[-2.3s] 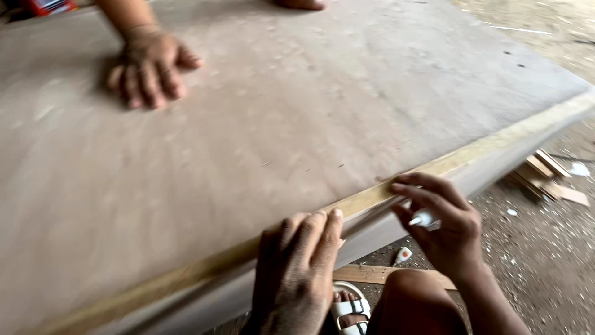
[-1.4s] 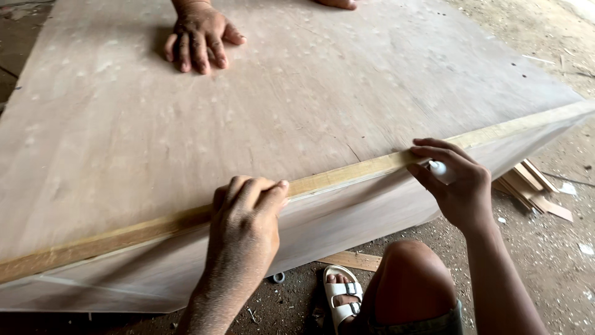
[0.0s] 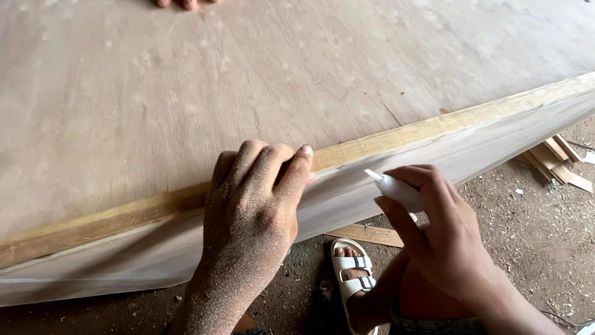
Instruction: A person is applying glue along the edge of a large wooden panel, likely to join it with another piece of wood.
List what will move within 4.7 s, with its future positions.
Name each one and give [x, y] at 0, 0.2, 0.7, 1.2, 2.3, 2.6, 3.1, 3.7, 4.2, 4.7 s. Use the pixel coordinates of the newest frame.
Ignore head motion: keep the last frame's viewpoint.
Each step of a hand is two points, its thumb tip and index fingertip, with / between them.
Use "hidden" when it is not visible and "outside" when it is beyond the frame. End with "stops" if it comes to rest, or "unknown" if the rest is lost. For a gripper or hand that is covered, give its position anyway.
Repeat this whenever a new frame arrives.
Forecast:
small white glue bottle: [400, 192] [379, 194] [375, 190] [375, 193] [373, 186] [376, 186] [403, 178] [409, 192] stops
left hand: [302, 167]/[307, 150] [299, 166]/[306, 150] [303, 166]/[303, 149] [304, 164]/[302, 151] [301, 166]/[301, 154] [300, 161]/[301, 154] [321, 186]/[305, 152] [329, 186]/[327, 163] [280, 191]/[266, 185] [273, 196]/[258, 185]
right hand: [385, 203]/[393, 175] [367, 208]/[371, 180] [365, 197]/[371, 174] [365, 198]/[371, 177] [370, 197]/[375, 173] [375, 197]/[374, 172] [371, 181]/[384, 146] [376, 198]/[392, 166] [379, 197]/[386, 163] [378, 198]/[385, 160]

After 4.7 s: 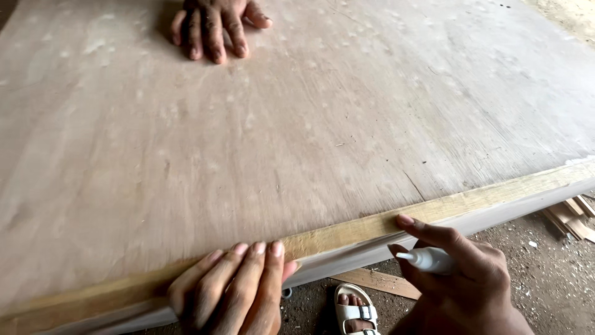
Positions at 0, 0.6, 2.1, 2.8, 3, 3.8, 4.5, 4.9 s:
small white glue bottle: [430, 260] [436, 256] [347, 278] [359, 276] [352, 277] [412, 273] [407, 286] [405, 303]
left hand: [294, 262]/[279, 247] [256, 288]/[278, 241] [263, 271]/[271, 244] [251, 279]/[273, 246] [248, 280]/[272, 246] [271, 278]/[271, 254] [307, 254]/[304, 239] [311, 252]/[309, 242]
right hand: [397, 261]/[406, 223] [393, 273]/[406, 217] [347, 292]/[346, 268] [356, 291]/[355, 262] [353, 293]/[350, 262] [375, 272]/[395, 234] [377, 270]/[385, 224] [378, 277]/[375, 237]

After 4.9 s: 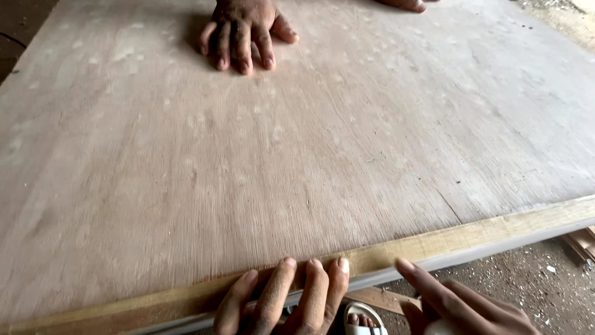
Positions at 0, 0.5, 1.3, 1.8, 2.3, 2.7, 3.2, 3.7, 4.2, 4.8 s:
small white glue bottle: [439, 329] [434, 286] [308, 292] outside outside outside outside outside outside outside
left hand: [339, 271]/[340, 260] [301, 323]/[312, 271] outside outside outside outside outside outside outside outside
right hand: [405, 298]/[405, 256] [408, 279]/[390, 227] [278, 310]/[314, 319] outside outside outside outside outside outside outside

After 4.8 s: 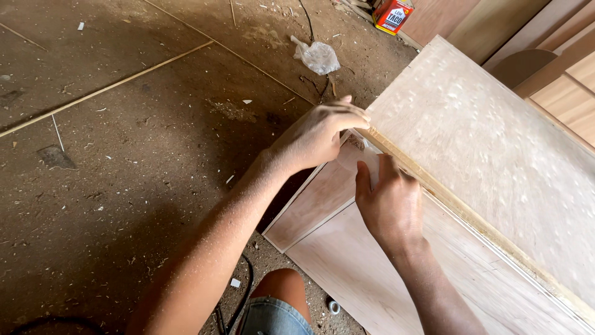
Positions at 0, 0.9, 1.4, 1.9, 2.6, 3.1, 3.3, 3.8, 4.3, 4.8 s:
small white glue bottle: [371, 162] [371, 159] [362, 156] [357, 154] [358, 155] [376, 170] [422, 237] outside outside outside
left hand: [338, 126]/[374, 125] [337, 131]/[364, 132] [333, 133]/[357, 135] [332, 131]/[358, 134] [335, 129]/[359, 135] [333, 131]/[363, 135] [335, 138]/[369, 135] [526, 281]/[545, 254] [528, 284]/[547, 268] [563, 295]/[568, 286]
right hand: [363, 167]/[377, 165] [366, 159]/[378, 162] [355, 159]/[369, 160] [351, 158]/[365, 158] [353, 161]/[365, 160] [366, 177]/[380, 176] [406, 236]/[408, 234] outside outside outside

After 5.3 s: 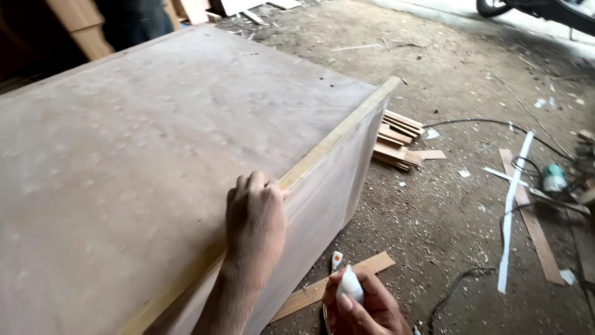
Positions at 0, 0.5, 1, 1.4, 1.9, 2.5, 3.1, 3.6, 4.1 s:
small white glue bottle: [350, 288] [397, 238] [431, 140] [423, 98] [284, 109] [139, 263] [94, 319] [40, 330] outside
left hand: [280, 191]/[279, 195] [327, 181]/[293, 164] [371, 90]/[368, 87] [377, 128]/[368, 114] [260, 309]/[218, 269] outside outside outside outside
right hand: [343, 297]/[337, 274] [385, 239]/[381, 233] [425, 140]/[423, 139] [420, 99]/[416, 103] [285, 115]/[278, 115] [153, 270]/[126, 267] [106, 310]/[85, 313] outside outside

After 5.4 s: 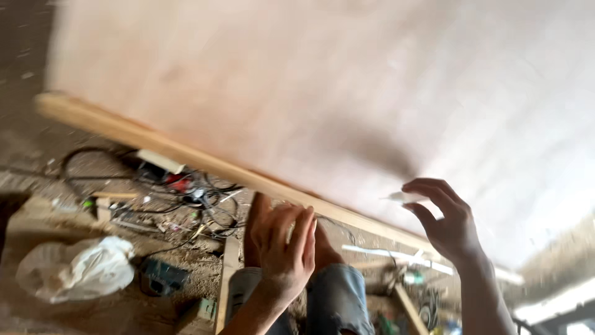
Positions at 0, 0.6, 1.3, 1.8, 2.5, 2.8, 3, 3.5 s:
small white glue bottle: [408, 197] [415, 219] [480, 241] [466, 240] [506, 257] [502, 257] [506, 259] [509, 296]
left hand: [315, 225]/[306, 209] [378, 255]/[389, 234] [398, 268]/[423, 253] [436, 270]/[448, 252] [464, 278]/[475, 260] stops
right hand: [404, 208]/[404, 190] [431, 217]/[421, 211] [483, 245]/[481, 235] [475, 237]/[470, 232] [507, 263]/[509, 252] [510, 257]/[506, 248] [514, 263]/[511, 252] [498, 291]/[502, 287]

